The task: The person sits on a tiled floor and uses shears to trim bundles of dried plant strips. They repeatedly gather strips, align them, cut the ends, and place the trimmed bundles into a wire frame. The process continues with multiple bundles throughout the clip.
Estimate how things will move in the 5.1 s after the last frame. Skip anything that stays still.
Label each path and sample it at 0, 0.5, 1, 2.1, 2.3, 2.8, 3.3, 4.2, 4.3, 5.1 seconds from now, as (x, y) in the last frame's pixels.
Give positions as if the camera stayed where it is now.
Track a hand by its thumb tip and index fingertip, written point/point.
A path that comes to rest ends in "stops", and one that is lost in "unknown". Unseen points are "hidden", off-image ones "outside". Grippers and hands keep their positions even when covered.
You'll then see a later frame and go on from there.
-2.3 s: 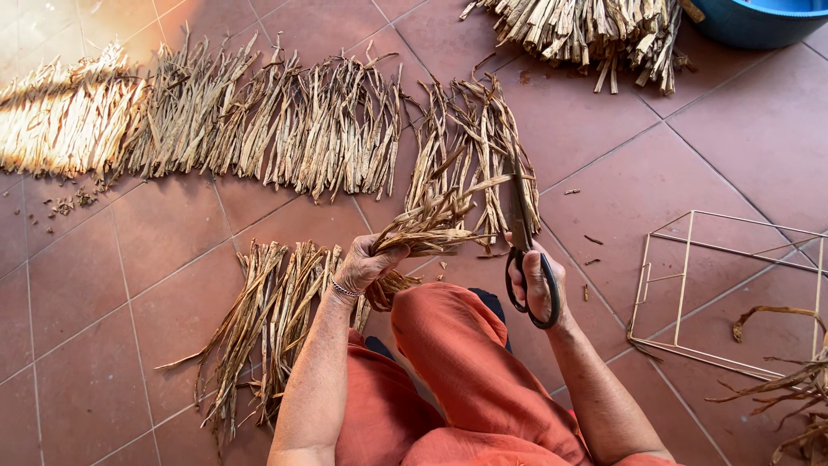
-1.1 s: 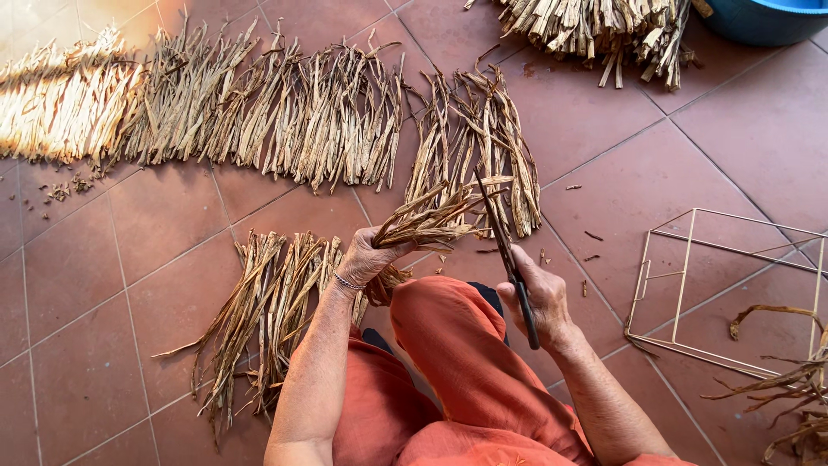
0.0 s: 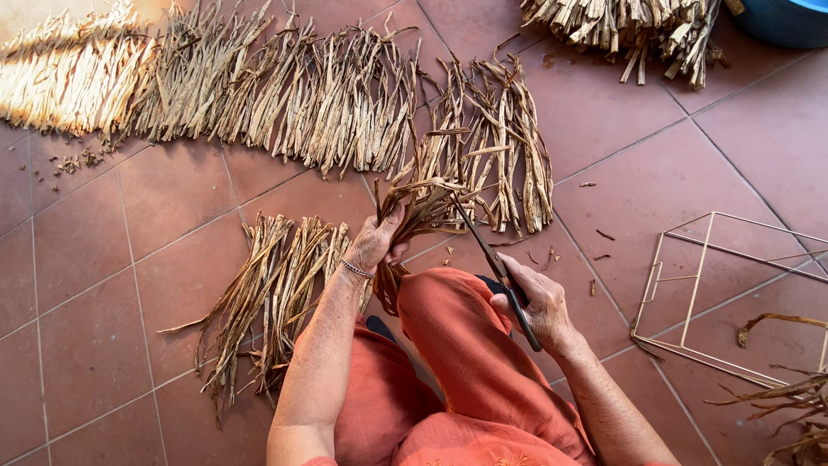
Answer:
black-handled shears: (501, 274) (491, 268) (480, 272) (486, 276) (486, 277) (484, 277) (485, 281) (483, 281) (484, 281) (496, 282)
bundle of dried plant strips: (408, 217) (403, 208) (402, 209) (398, 211) (399, 212) (398, 211) (398, 213) (395, 214) stops
left hand: (399, 205)/(407, 232) (408, 213)/(405, 221) (408, 210)/(405, 226) (407, 224)/(401, 228) (406, 226)/(401, 228) (409, 224)/(405, 227) (408, 226)/(402, 232) (404, 230)/(398, 231) (404, 230)/(399, 232) (395, 225)/(390, 232)
right hand: (491, 300)/(505, 256) (484, 298)/(499, 251) (474, 299)/(484, 256) (479, 303)/(490, 258) (477, 302)/(489, 256) (482, 301)/(487, 268) (474, 299)/(484, 259) (477, 310)/(488, 261) (477, 310)/(488, 262) (498, 305)/(499, 267)

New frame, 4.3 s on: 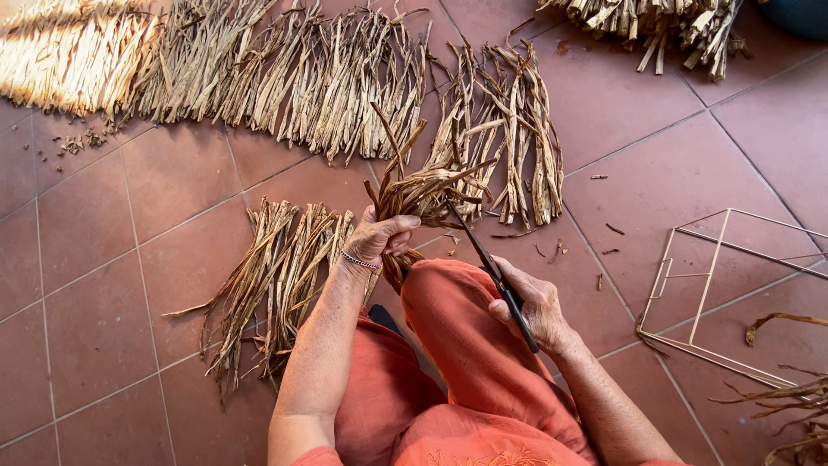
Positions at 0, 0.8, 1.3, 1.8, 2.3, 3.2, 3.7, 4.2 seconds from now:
black-handled shears: (494, 274) (502, 275) (502, 265) (526, 270) (585, 233) (578, 181) (611, 229) (586, 267)
bundle of dried plant strips: (405, 205) (398, 204) (398, 207) (369, 195) (273, 187) (362, 313) (369, 304) (388, 289)
left hand: (414, 220)/(409, 222) (404, 214)/(400, 222) (408, 218)/(403, 226) (385, 198)/(382, 198) (255, 166)/(280, 164) (303, 331)/(324, 327) (363, 300)/(360, 295) (378, 273)/(389, 248)
right hand: (487, 304)/(499, 255) (508, 299)/(510, 260) (509, 276)/(501, 256) (519, 275)/(515, 264) (546, 249)/(548, 227) (479, 205)/(493, 185) (521, 233)/(538, 221) (489, 246)/(515, 246)

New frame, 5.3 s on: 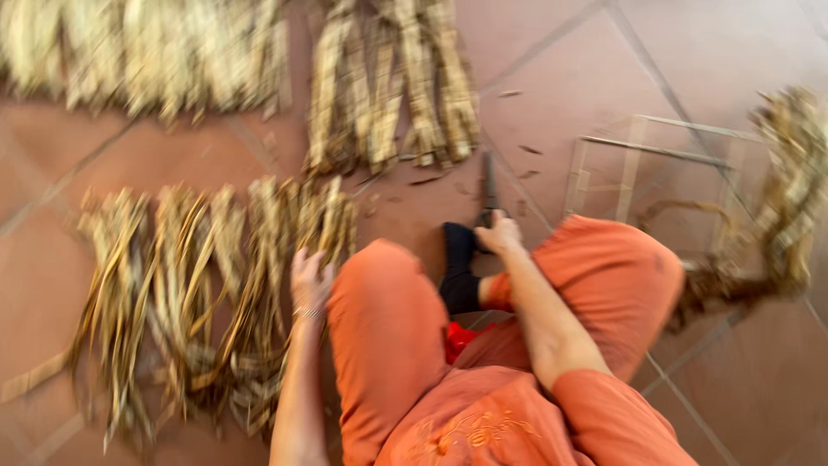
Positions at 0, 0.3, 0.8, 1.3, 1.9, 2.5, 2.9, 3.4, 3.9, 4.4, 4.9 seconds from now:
black-handled shears: (489, 205) (495, 211) (508, 210) stops
thick bundle of dried plant strips: (787, 207) (787, 207) (787, 207) (777, 227) (766, 221) (768, 211) (764, 215) outside outside (475, 172) (392, 181)
left hand: (330, 252)/(320, 235) (337, 228)/(338, 217) (423, 249)/(427, 233) (362, 196)/(358, 188) (370, 176)/(361, 165) (355, 185)/(347, 175) (366, 189)/(357, 183) (417, 204)/(421, 190) (645, 271)/(648, 235) (390, 162)/(455, 126) (387, 178)/(413, 160)
right hand: (468, 221)/(493, 200) (481, 229)/(494, 210) (702, 240)/(720, 232) (732, 248)/(817, 223) (758, 249)/outside (771, 258)/outside (786, 251)/(803, 244) outside outside (558, 247)/(567, 200) (458, 293)/(469, 224)

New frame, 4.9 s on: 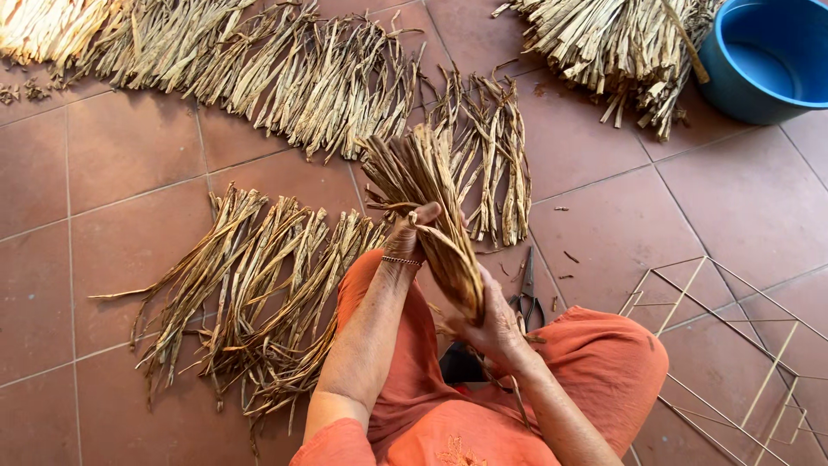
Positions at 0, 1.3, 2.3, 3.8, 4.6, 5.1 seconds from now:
thick bundle of dried plant strips: (437, 227) (465, 270) (497, 313) (490, 289) (349, 255) (378, 256)
left hand: (435, 205)/(456, 206) (470, 302)/(477, 286) (490, 359)/(500, 351) (488, 292)/(481, 276) (360, 225)/(360, 220) (391, 231)/(385, 228)
right hand: (457, 317)/(481, 263) (506, 256)/(491, 250) (516, 230)/(500, 204) (491, 295)/(497, 282) outside outside

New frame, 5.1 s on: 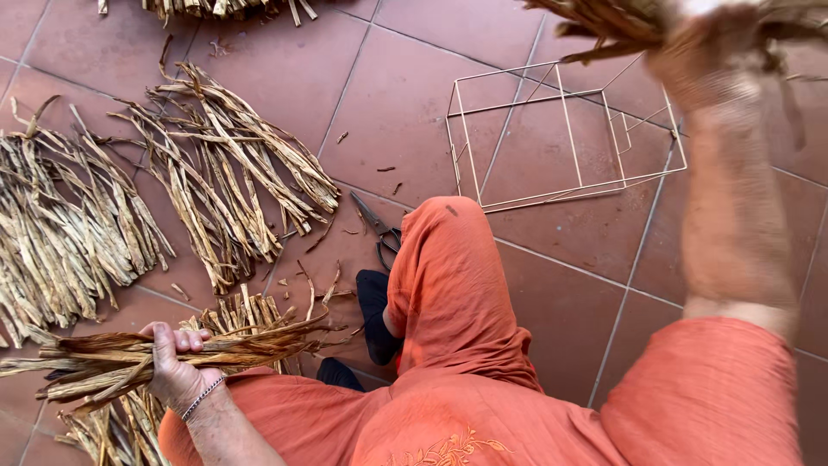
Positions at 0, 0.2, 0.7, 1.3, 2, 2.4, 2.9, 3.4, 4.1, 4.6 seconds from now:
thick bundle of dried plant strips: (175, 353) (177, 355) (194, 340) (197, 338) (203, 293) (249, 280) (204, 290) (146, 294) (145, 291) (158, 287)
bundle of long dried plant strips: (686, 23) (607, 107) (590, 134) (560, 169) (280, 227) stops
left hand: (158, 324)/(152, 326) (170, 322)/(164, 324) (191, 309)/(185, 311) (201, 305)/(190, 306) (225, 276)/(223, 275) (279, 269)/(270, 258) (213, 274)/(210, 263) (165, 278)/(150, 267) (171, 278)/(159, 263) (196, 268)/(190, 264)
right hand: (665, 28)/(664, 21) (559, 113)/(556, 109) (492, 141)/(507, 129) (470, 187)/(483, 151) (436, 157)/(437, 125) (285, 262)/(267, 235) (215, 243)/(204, 248) (154, 245)/(138, 250) (148, 263)/(151, 256) (144, 264)/(144, 257)

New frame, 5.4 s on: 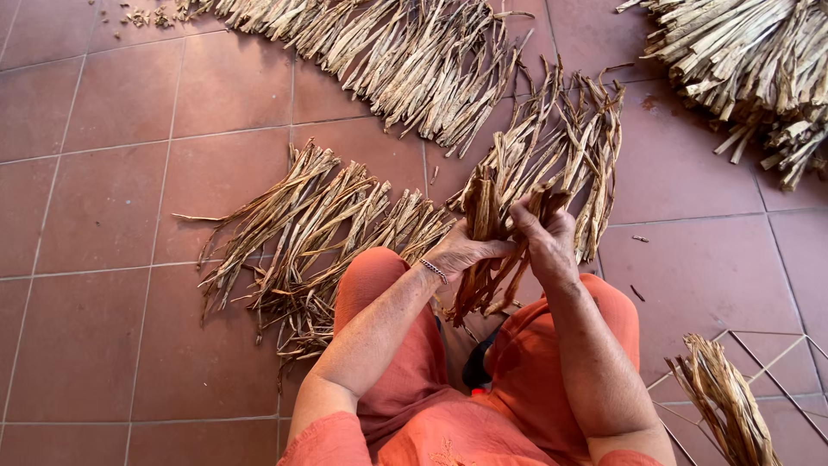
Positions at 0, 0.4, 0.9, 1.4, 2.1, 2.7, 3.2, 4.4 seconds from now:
thick bundle of dried plant strips: (492, 227) (481, 223) (472, 220) (503, 235) (482, 237) (455, 235) (485, 231) (485, 228)
left hand: (510, 246)/(511, 237) (497, 235)/(501, 227) (492, 231)/(494, 224) (504, 255)/(508, 244) (491, 237)/(495, 220) (465, 212)/(473, 212) (491, 233)/(493, 225) (467, 206)/(484, 207)
right hand: (516, 209)/(514, 209) (517, 209)/(515, 199) (504, 213)/(498, 208) (546, 198)/(542, 199) (542, 201)/(537, 195) (591, 187)/(581, 188) (509, 211)/(507, 202) (501, 214)/(501, 207)

